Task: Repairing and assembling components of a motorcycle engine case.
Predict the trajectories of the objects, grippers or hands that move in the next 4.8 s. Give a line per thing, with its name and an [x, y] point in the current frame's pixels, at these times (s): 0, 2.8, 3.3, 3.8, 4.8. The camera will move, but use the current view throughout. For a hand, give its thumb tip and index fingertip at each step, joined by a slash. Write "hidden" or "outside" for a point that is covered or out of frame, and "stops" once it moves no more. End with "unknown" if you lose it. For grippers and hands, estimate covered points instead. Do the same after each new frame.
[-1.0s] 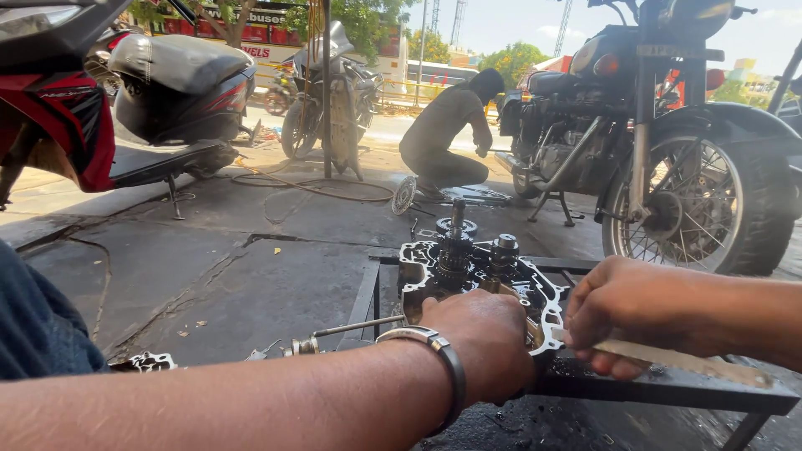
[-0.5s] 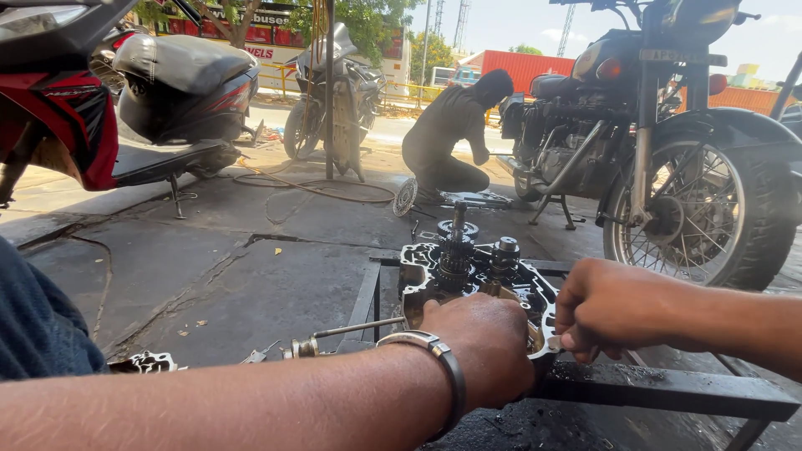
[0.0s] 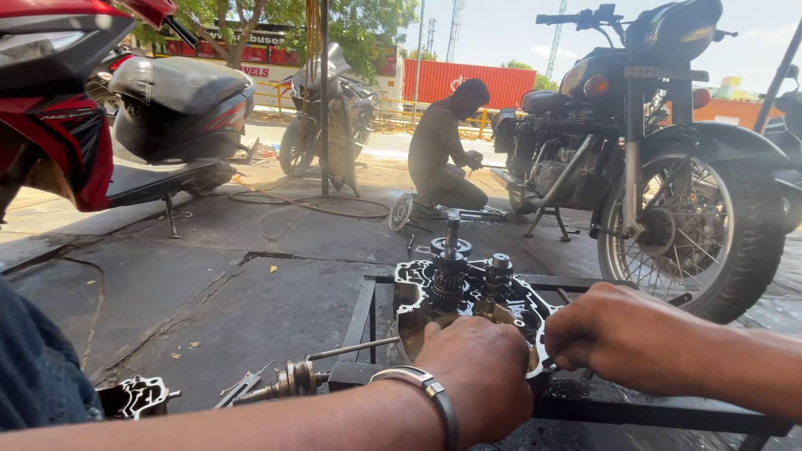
flat hacksaw blade scraper: [652, 313] hidden [657, 320] [569, 389] [552, 376]

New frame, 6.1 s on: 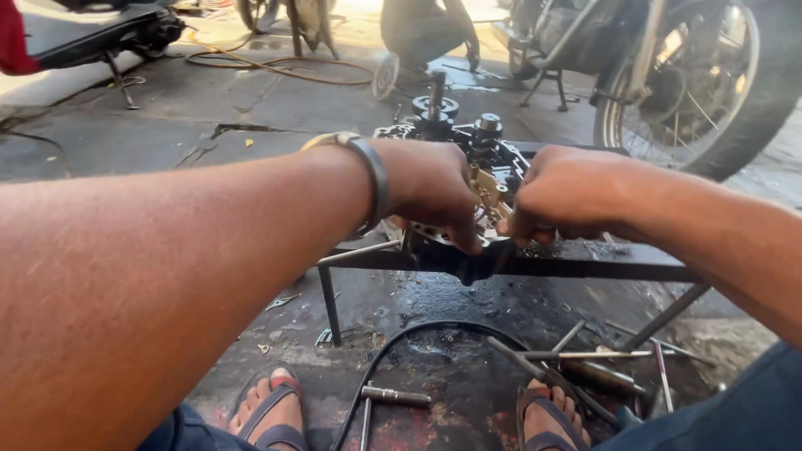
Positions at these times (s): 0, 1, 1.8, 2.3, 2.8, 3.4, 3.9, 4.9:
engine crankcase half with gear shafts: [461, 194] [461, 194] [461, 194] [461, 194] [461, 194] [453, 183] [457, 180] [405, 179]
flat hacksaw blade scraper: hidden hidden [517, 210] hidden hidden [540, 143] [547, 166] [565, 227]
left hand: [457, 250]/[444, 229] [447, 258]/[449, 236] [422, 213]/[407, 200] [407, 226]/[380, 223] unknown
right hand: [501, 235]/[519, 243] [537, 198]/[541, 192] [537, 202]/[528, 197] [536, 166]/[532, 162] unknown

